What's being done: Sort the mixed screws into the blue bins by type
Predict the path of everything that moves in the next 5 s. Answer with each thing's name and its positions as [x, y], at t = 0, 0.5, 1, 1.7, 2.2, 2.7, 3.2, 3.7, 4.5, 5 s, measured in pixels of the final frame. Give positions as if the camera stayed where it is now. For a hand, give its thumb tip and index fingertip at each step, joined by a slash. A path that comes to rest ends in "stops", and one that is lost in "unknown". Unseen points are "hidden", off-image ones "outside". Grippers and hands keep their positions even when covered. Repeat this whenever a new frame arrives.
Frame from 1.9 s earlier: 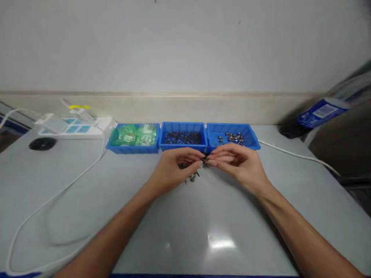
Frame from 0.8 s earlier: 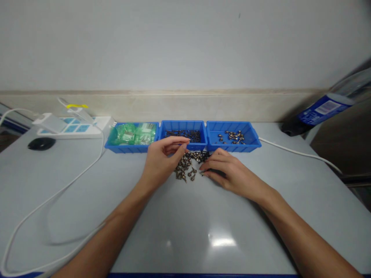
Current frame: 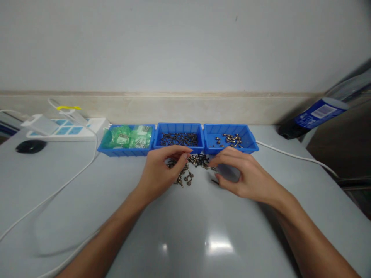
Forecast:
black screw: [215, 181] [214, 183] [197, 162] hidden hidden hidden hidden hidden hidden hidden
silver screw: hidden hidden hidden hidden [204, 166] [215, 158] hidden hidden hidden hidden
left hand: [188, 155]/[192, 152] [191, 162]/[199, 160] [198, 166]/[202, 160] [183, 145]/[179, 136] [191, 159]/[196, 155] [196, 169]/[200, 167] [192, 167]/[196, 167] [197, 173]/[200, 173] [192, 167]/[196, 168] [199, 174]/[202, 172]
right hand: [219, 175]/[210, 170] [219, 186]/[218, 188] [208, 160]/[204, 151] [212, 167]/[209, 164] [209, 168]/[205, 168] [215, 161]/[218, 156] [212, 177]/[207, 177] [207, 176]/[209, 174] [212, 174]/[206, 173] [208, 173]/[209, 174]

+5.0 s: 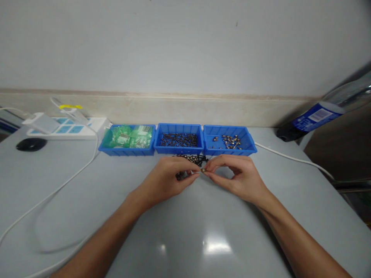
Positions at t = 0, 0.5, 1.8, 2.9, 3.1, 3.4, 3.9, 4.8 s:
silver screw: [203, 170] [228, 144] hidden hidden hidden hidden hidden hidden
black screw: hidden [210, 168] [210, 168] [210, 176] [209, 173] [206, 170] [201, 164] hidden
left hand: [198, 174]/[201, 173] [197, 174]/[200, 170] [186, 148]/[185, 141] [187, 149]/[183, 135] [188, 151]/[187, 143] [194, 161]/[198, 160] [200, 168]/[200, 162] [192, 157]/[192, 155]
right hand: [207, 173]/[208, 174] [228, 147]/[232, 145] [211, 165]/[208, 164] [212, 179]/[213, 176] [218, 177]/[212, 177] [208, 173]/[202, 166] [206, 166]/[207, 162] [217, 172]/[215, 173]

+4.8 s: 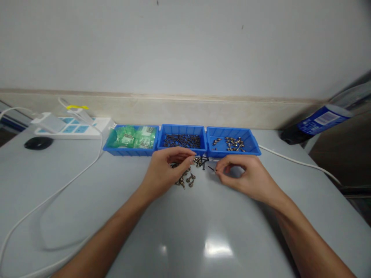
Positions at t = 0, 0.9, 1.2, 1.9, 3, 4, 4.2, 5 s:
black screw: hidden hidden hidden hidden hidden [196, 180] [200, 185] [204, 171]
left hand: [196, 159]/[196, 156] [190, 151]/[189, 140] [193, 157]/[194, 153] [198, 161]/[197, 155] [193, 158]/[196, 157] [187, 149]/[186, 145] [187, 150]/[188, 146] [203, 173]/[202, 173]
right hand: [220, 174]/[218, 175] [205, 172]/[207, 169] [211, 169]/[209, 168] [208, 170]/[211, 168] [211, 173]/[208, 163] [204, 184]/[197, 180] [207, 186]/[201, 185] [207, 174]/[213, 165]

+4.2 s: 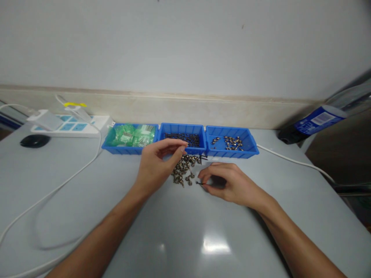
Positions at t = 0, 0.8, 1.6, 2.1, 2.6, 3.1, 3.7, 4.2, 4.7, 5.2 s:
black screw: [199, 183] [203, 169] hidden hidden hidden hidden hidden hidden hidden hidden
left hand: [187, 148]/[187, 145] [202, 172]/[201, 171] [189, 150]/[189, 146] [196, 160]/[198, 156] [201, 171]/[203, 168] [189, 147]/[185, 142] [201, 169]/[202, 168] [195, 155]/[193, 148] [191, 154]/[193, 151] [200, 168]/[203, 164]
right hand: [206, 184]/[200, 183] [206, 173]/[212, 164] [209, 168]/[202, 160] [207, 170]/[203, 156] [206, 172]/[206, 155] [210, 169]/[202, 162] [211, 170]/[211, 158] [207, 168]/[206, 158] [209, 173]/[202, 165] [209, 172]/[209, 158]

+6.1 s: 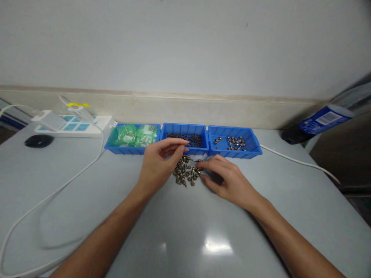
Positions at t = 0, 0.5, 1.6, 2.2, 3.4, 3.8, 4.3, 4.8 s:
black screw: hidden [197, 169] [206, 165] hidden hidden hidden hidden hidden
silver screw: hidden hidden hidden hidden hidden [182, 159] [194, 171] hidden
left hand: [188, 147]/[188, 143] [191, 151]/[193, 148] [204, 171]/[202, 167] [185, 159]/[193, 158] [190, 161]/[192, 160] [184, 160]/[182, 156] [194, 170]/[188, 164] [181, 181]/[184, 179]
right hand: [205, 175]/[194, 167] [204, 170]/[195, 166] [212, 167]/[210, 149] [211, 173]/[206, 173] [202, 168]/[199, 162] [207, 162]/[207, 156] [198, 176]/[194, 165] [222, 149]/[220, 145]

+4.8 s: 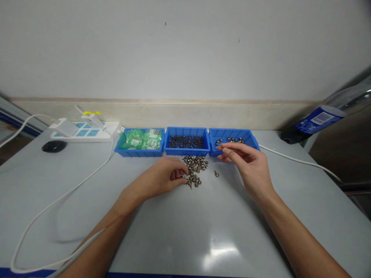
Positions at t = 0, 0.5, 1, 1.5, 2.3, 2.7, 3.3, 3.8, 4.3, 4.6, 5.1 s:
silver screw: hidden [184, 170] [184, 169] [199, 172] hidden hidden hidden hidden hidden hidden hidden
silver screw: hidden hidden hidden hidden [188, 172] [197, 167] hidden hidden hidden hidden hidden
silver screw: hidden hidden hidden hidden hidden hidden hidden [194, 176] [199, 170] [207, 164] hidden
left hand: [186, 180]/[188, 179] [180, 173]/[189, 175] [184, 169]/[186, 169] [200, 172]/[195, 170] [185, 174]/[189, 175] [197, 171]/[191, 164] [193, 188]/[198, 186] [193, 177]/[194, 180] [198, 172]/[189, 166] [193, 179]/[193, 176] [187, 179]/[190, 180]
right hand: [222, 149]/[221, 146] [215, 155]/[213, 152] [209, 163]/[207, 158] [202, 176]/[199, 171] [219, 151]/[218, 147] [202, 175]/[197, 166] [222, 149]/[223, 139] [221, 151]/[220, 144] [201, 177]/[198, 170] [207, 164]/[207, 160] [219, 151]/[219, 143]

